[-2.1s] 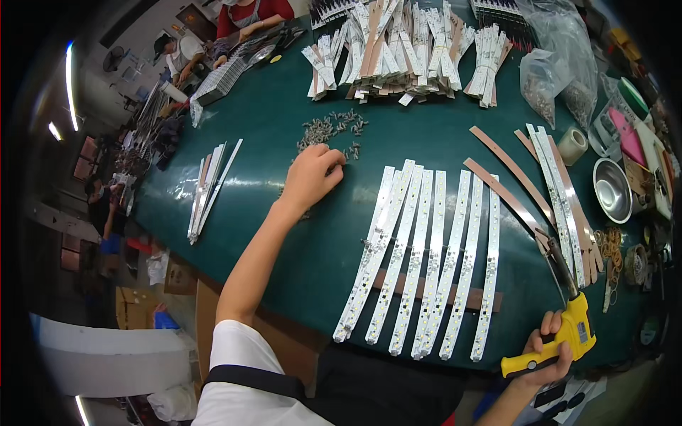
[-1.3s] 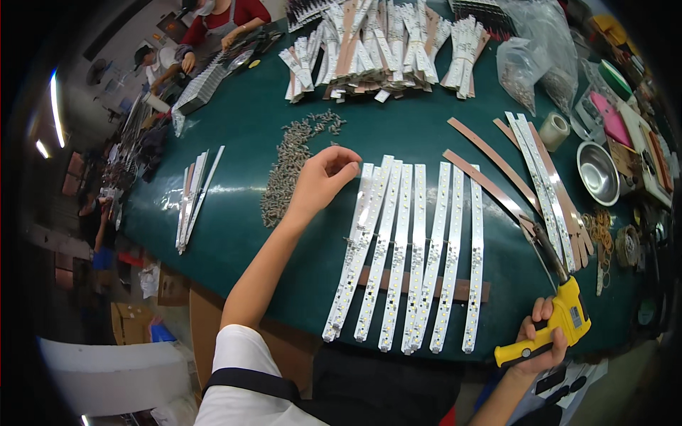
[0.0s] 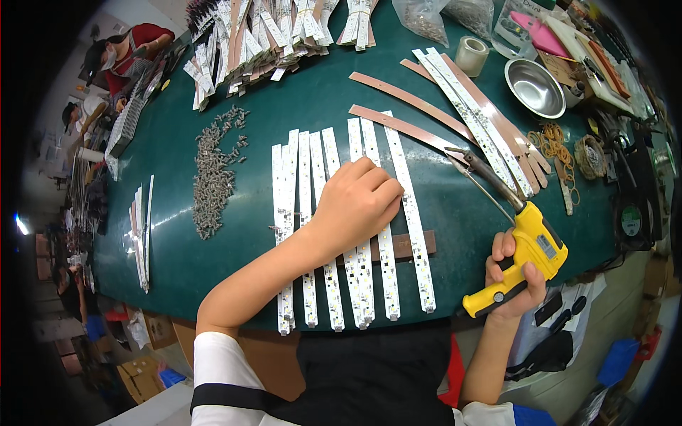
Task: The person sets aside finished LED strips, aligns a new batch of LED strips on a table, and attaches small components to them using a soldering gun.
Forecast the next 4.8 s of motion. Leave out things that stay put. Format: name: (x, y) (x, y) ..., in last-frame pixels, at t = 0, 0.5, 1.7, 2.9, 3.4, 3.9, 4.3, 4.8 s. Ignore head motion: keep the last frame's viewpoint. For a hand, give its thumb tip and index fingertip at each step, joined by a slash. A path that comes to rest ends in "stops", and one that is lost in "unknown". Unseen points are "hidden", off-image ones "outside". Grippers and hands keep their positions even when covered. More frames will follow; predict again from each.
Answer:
yellow soldering gun: (535, 237) (528, 252) (507, 264) (503, 233) (475, 235) (502, 230) (464, 223) (417, 242)
bunch of white LED strips with components: (347, 251) (347, 251) (347, 251) (332, 225) (321, 225) (340, 222) (332, 222) (334, 215)
left hand: (393, 196)/(396, 193) (390, 197)/(392, 186) (391, 197)/(389, 190) (297, 282)/(279, 250) (297, 283)/(276, 247) (316, 274)/(312, 249) (299, 288)/(312, 286) (354, 284)/(349, 253)
right hand: (533, 265)/(518, 218) (516, 281)/(512, 234) (482, 290)/(489, 245) (505, 266)/(485, 217) (471, 270)/(450, 214) (508, 263)/(483, 219) (466, 263)/(436, 212) (421, 273)/(392, 238)

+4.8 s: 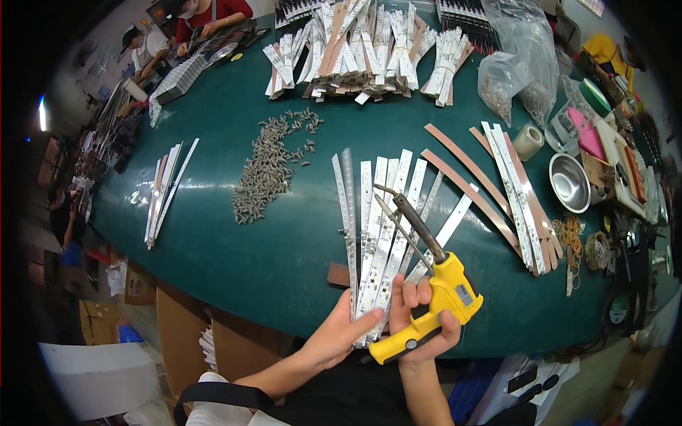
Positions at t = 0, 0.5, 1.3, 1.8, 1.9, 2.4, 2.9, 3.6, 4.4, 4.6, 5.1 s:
yellow soldering gun: (452, 288) (558, 303) (545, 300) (542, 295) (541, 294) (540, 293) (552, 306) (560, 320) stops
bunch of white LED strips with components: (384, 245) (370, 236) (160, 181) (165, 182) (162, 180) (156, 184) (167, 173) (165, 189) stops
small bunch of white LED strips: (515, 192) (515, 192) (515, 192) (515, 192) (515, 192) (515, 192) (515, 192) (511, 198) (498, 191) (421, 232) (381, 254)
left hand: (379, 310)/(378, 282) (362, 328)/(355, 299) (162, 223)/(148, 207) (171, 208)/(156, 200) (167, 205)/(153, 200) (160, 205)/(148, 204) (162, 206)/(148, 200) (500, 190)/(523, 189) (488, 180)/(506, 180) (418, 220)/(435, 220) (365, 243)/(392, 242)
right hand: (449, 314)/(431, 279) (546, 327)/(553, 271) (546, 319)/(542, 290) (544, 314)/(538, 287) (544, 315)/(537, 288) (541, 315)/(537, 283) (549, 327)/(548, 288) (555, 337)/(560, 306) (555, 340)/(558, 317) (558, 339)/(567, 297) (558, 336)/(564, 295)

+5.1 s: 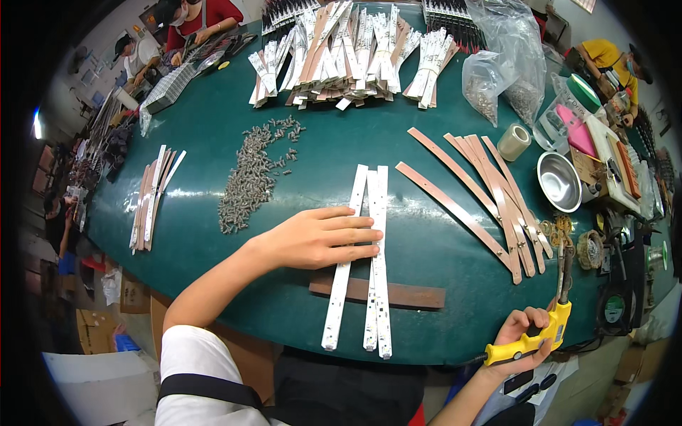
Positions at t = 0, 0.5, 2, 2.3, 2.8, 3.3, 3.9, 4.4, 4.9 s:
small bunch of white LED strips: (364, 261) (369, 258) (362, 262) (342, 259) (344, 259) (343, 258) (342, 260) (341, 252) (340, 253)
left hand: (348, 250)/(376, 249) (356, 253)/(376, 235) (398, 296)/(395, 239) (356, 280)/(370, 237) (342, 258)/(340, 219) (355, 280)/(362, 233) (348, 282)/(335, 223) (346, 279)/(333, 221) (366, 284)/(355, 226)

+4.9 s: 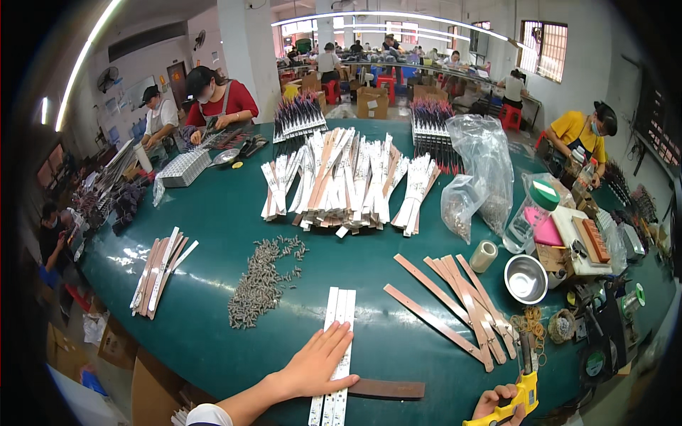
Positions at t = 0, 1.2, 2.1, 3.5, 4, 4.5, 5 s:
white LED strip with copper back: (434, 321) (434, 321) (434, 321) (429, 319) (371, 365) stops
white LED strip with copper back: hidden hidden hidden (475, 335) (413, 407) stops
left hand: (356, 379)/(348, 333) (356, 376)/(349, 331) (355, 377)/(348, 332) (421, 315)/(424, 314) (362, 351)/(377, 352) (413, 398)/(436, 397) outside/(420, 424)

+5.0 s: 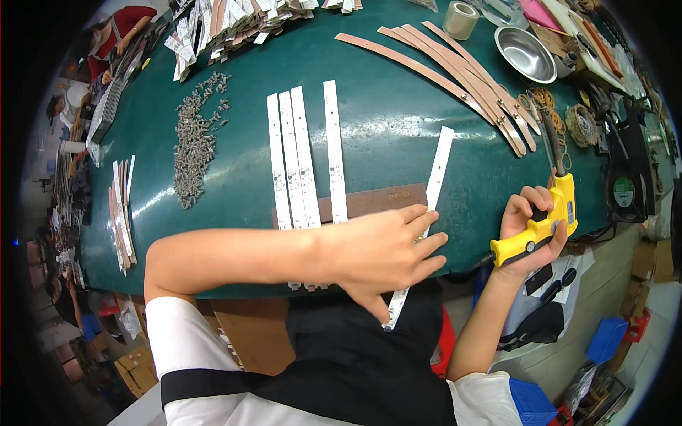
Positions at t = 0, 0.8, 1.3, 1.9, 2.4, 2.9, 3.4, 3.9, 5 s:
white LED strip with copper back: (423, 229) (427, 240) (417, 185) (347, 162) (340, 163) (344, 176) stops
bunch of copper-backed LED strips: (469, 78) (469, 78) (469, 78) (469, 78) (469, 78) (469, 78) (467, 81) (460, 98) (472, 120)
left hand: (387, 298)/(435, 251) (407, 286)/(440, 270) (410, 250)/(436, 233) (342, 198)/(364, 157) (349, 191)/(331, 124) (355, 169)/(364, 119) (448, 90)/(485, 64) (441, 105)/(449, 95) (397, 125)/(433, 122)
right hand: (565, 226)/(555, 174) (565, 226)/(556, 176) (563, 226)/(557, 190) (564, 225)/(557, 181) (565, 224)/(558, 183) (565, 230)/(558, 202) stops

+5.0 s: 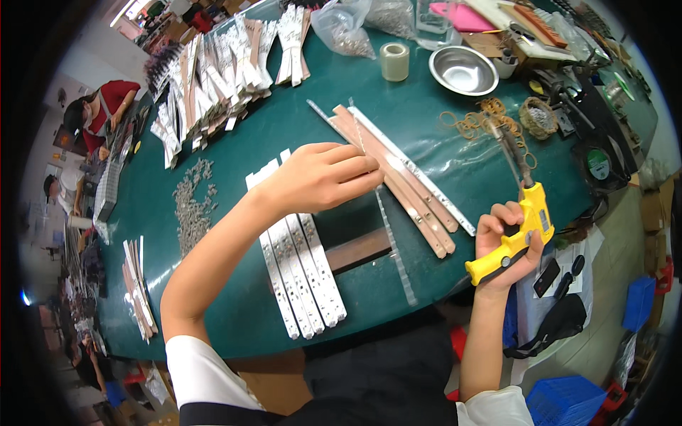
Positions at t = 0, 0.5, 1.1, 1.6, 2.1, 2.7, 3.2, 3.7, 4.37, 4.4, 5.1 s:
white LED strip with copper back: (382, 208) (330, 231) stops
white LED strip with copper back: hidden hidden (395, 180) (375, 175) (356, 222) (344, 226) (346, 224) (342, 225) (342, 225) (342, 225) (334, 220)
white LED strip with copper back: hidden hidden hidden (351, 165) (351, 165) (351, 165) (351, 165) (365, 213) (370, 225) (369, 224) (357, 221)
left hand: (356, 185)/(384, 175) (305, 218)/(328, 209) (383, 186)/(404, 176) (368, 184)/(391, 186) (336, 224)/(370, 217) (336, 238)/(355, 221) (355, 212)/(362, 184) (361, 236)/(393, 229) (362, 247)/(373, 199) (364, 250)/(375, 203) (371, 277)/(364, 216)
right hand: (541, 233)/(528, 211) (542, 232)/(529, 196) (544, 234)/(532, 209) (543, 234)/(531, 209) (542, 234)/(531, 205) (543, 233)/(531, 193) (544, 233)/(532, 197) (542, 230)/(529, 193) (541, 233)/(528, 188) (540, 232)/(528, 188) (538, 227)/(523, 176)

